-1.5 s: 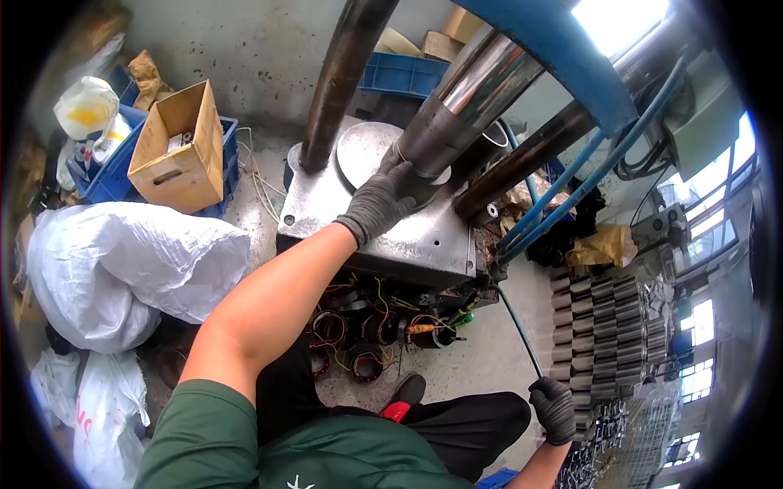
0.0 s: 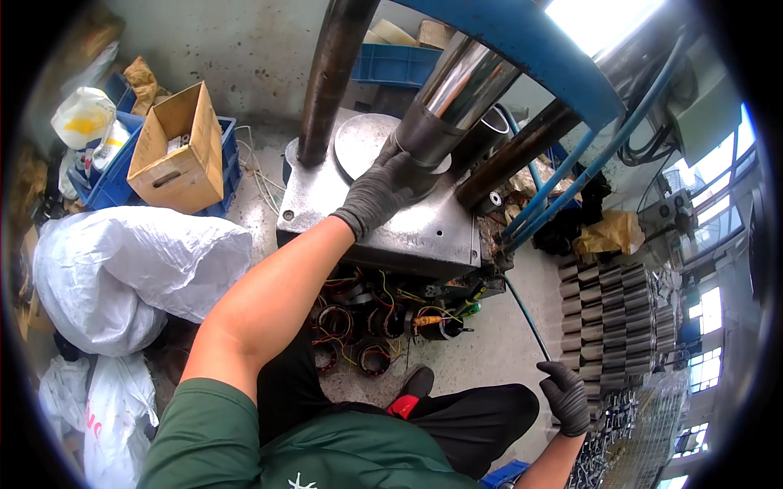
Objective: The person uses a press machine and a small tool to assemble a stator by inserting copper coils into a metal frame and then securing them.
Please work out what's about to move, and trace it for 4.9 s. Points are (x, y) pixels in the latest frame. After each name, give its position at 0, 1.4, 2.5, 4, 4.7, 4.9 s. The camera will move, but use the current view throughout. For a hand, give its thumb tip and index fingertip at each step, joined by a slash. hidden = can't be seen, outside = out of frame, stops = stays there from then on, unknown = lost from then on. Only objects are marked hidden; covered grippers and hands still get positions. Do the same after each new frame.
press lever with ball knob: (527, 320) (529, 320) (529, 321) (571, 270) stops
left hand: (407, 194)/(408, 153) (407, 194)/(408, 153) (409, 197)/(406, 157) (413, 289)/(431, 257) (408, 241)/(408, 210) (408, 247)/(414, 220)
right hand: (545, 384)/(542, 367) (553, 377)/(544, 369) (551, 384)/(538, 378) (630, 230)/(632, 226) stops

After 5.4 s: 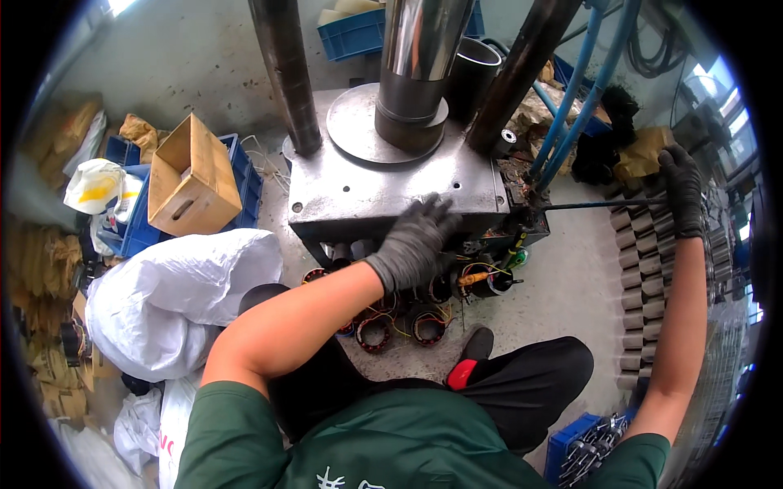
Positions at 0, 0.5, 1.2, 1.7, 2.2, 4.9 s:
press lever with ball knob: (608, 204) (612, 211) (592, 260) stops
shiny steel tube: (425, 37) (425, 37) (425, 37) (424, 30) (495, 84) (557, 407)
dark steel sleeve: (410, 97) (410, 97) (410, 97) (410, 97) (425, 93) (366, 155)
left hand: (449, 255)/(456, 214) (465, 258)/(474, 212) (421, 269)/(416, 226) (456, 250)/(446, 239) (430, 146)/(428, 128) (392, 91)/(374, 90)
right hand: (661, 152)/(661, 150) (672, 168)/(673, 166) (589, 234)/(591, 210) outside (468, 147)/(465, 120) (548, 405)/(551, 405)

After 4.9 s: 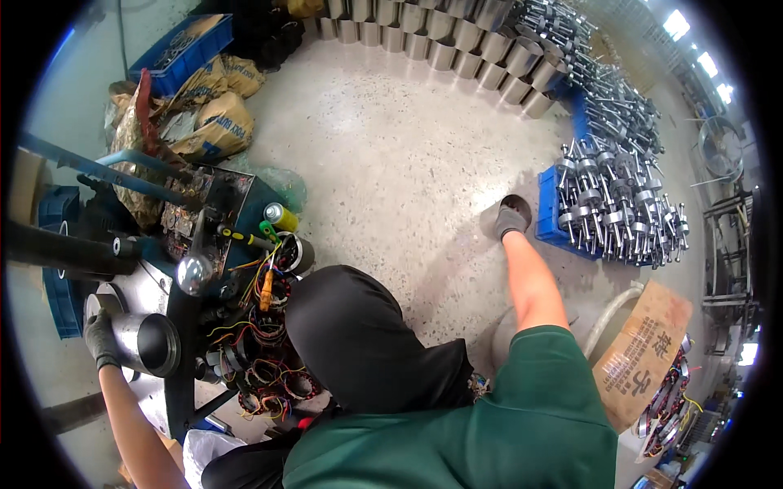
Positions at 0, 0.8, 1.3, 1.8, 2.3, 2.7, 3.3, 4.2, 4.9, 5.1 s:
shiny steel tube: (505, 216) (527, 209) stops
dark steel sleeve: (144, 342) (158, 331) (145, 347) (136, 333) (77, 308) (82, 322) (76, 311) stops
stator with copper coils and wires: hidden hidden hidden hidden hidden hidden (265, 414) (298, 392) (150, 356) (149, 349)
left hand: (101, 304)/(102, 311) (98, 306)/(92, 296) (135, 344)/(125, 346) (128, 334)/(147, 317) (93, 325)/(97, 304) (116, 369)/(114, 362) (118, 408)/(120, 400) (137, 409)/(133, 401) (148, 384)/(151, 356) (153, 376)/(148, 351)
right hand: (497, 223)/(502, 216) (407, 211)/(403, 203) (177, 363)/(180, 337) (132, 350)/(128, 334) (90, 304)/(89, 309) (65, 311)/(65, 297) (283, 392)/(270, 399) (310, 397)/(301, 393) (130, 313)/(131, 332) (131, 305)/(130, 320)

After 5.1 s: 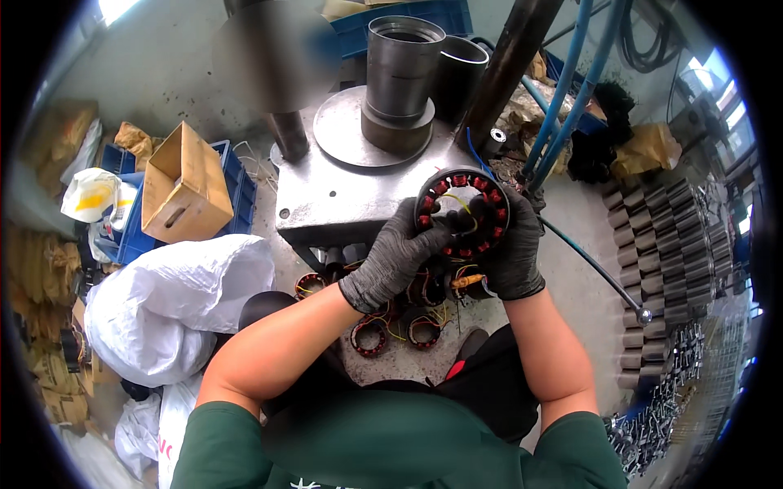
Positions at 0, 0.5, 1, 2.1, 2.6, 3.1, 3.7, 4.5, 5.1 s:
stator with copper coils and wires: (462, 214) (426, 189) (423, 197) (407, 183) (414, 180) (417, 182) (402, 186) (395, 176) (395, 176)
orange-handled tool: (469, 281) (469, 281) (469, 281) (469, 281) (462, 280) (462, 259) (461, 199) (413, 181) (418, 179)
left hand: (448, 230)/(443, 206) (415, 215)/(410, 189) (413, 218)/(414, 194) (395, 195)/(389, 151) (407, 211)/(400, 159) (397, 209)/(401, 156) (400, 206)/(381, 149) (399, 213)/(369, 164) (401, 207)/(370, 166)
right hand: (510, 192)/(483, 185) (469, 224)/(473, 190) (440, 233)/(465, 185) (433, 197)/(443, 159) (467, 280)/(469, 270) (460, 286)/(457, 280) (453, 202)/(455, 190) (464, 149)/(425, 163) (457, 159)/(424, 166)

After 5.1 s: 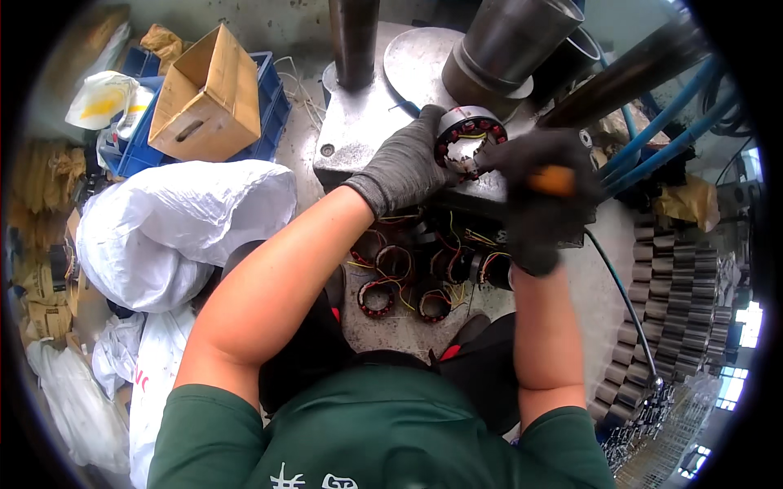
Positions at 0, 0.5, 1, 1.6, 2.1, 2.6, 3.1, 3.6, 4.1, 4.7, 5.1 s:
stator with copper coils and wires: (470, 142) (475, 155) (487, 150) (484, 149) (483, 154) (488, 152) (482, 151) (488, 157) (493, 159) (484, 147) (479, 144)
orange-handled tool: (546, 180) (530, 173) (541, 185) (566, 189) (565, 178) (547, 195) (595, 210) (532, 192) (559, 194) (591, 221) (558, 190)
left hand: (470, 181)/(443, 121) (469, 190)/(448, 133) (478, 180)/(455, 130) (476, 192)/(452, 126) (478, 191)/(458, 133) (483, 198)/(459, 129) (480, 183)/(461, 119) (485, 189)/(472, 119) (465, 175)/(492, 115) (472, 181)/(478, 103) (476, 176)/(472, 109)
right hand: (582, 168)/(535, 156) (566, 156)/(525, 149) (604, 171)/(552, 160) (599, 167)/(555, 157) (604, 151)/(559, 147) (602, 179)/(558, 166) (612, 186)/(570, 169) (561, 172)/(526, 165) (596, 181)/(554, 165) (626, 209)/(579, 181) (605, 179)/(556, 158)

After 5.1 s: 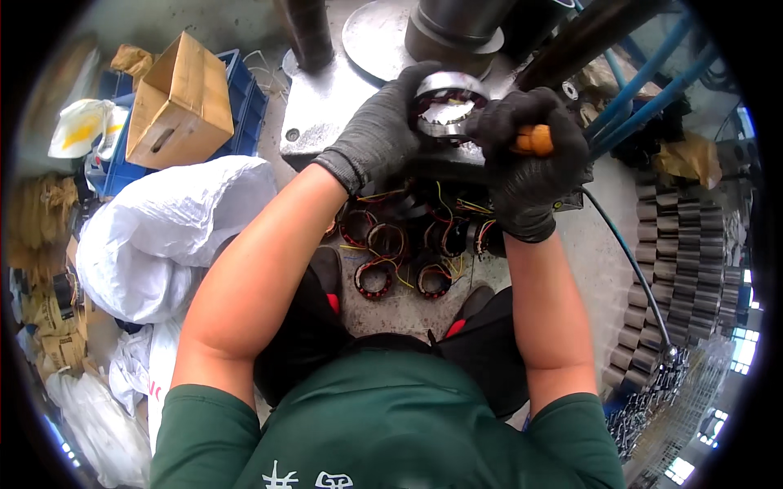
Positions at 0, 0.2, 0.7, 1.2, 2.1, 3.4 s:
stator with copper coils and wires: (449, 108) (450, 108) (439, 101) (461, 112) (473, 119) (462, 118)
orange-handled tool: (525, 138) (578, 158) (510, 132) (510, 133) (528, 126) (529, 155)
left hand: (450, 141)/(438, 73) (447, 140)/(432, 76) (428, 129)/(425, 68) (458, 180)/(457, 100) (422, 76)/(361, 28) (464, 163)/(430, 85)
right hand: (585, 123)/(523, 106) (620, 147)/(558, 116) (557, 117)/(508, 103) (478, 124)/(494, 109) (501, 131)/(508, 95) (570, 141)/(526, 127)

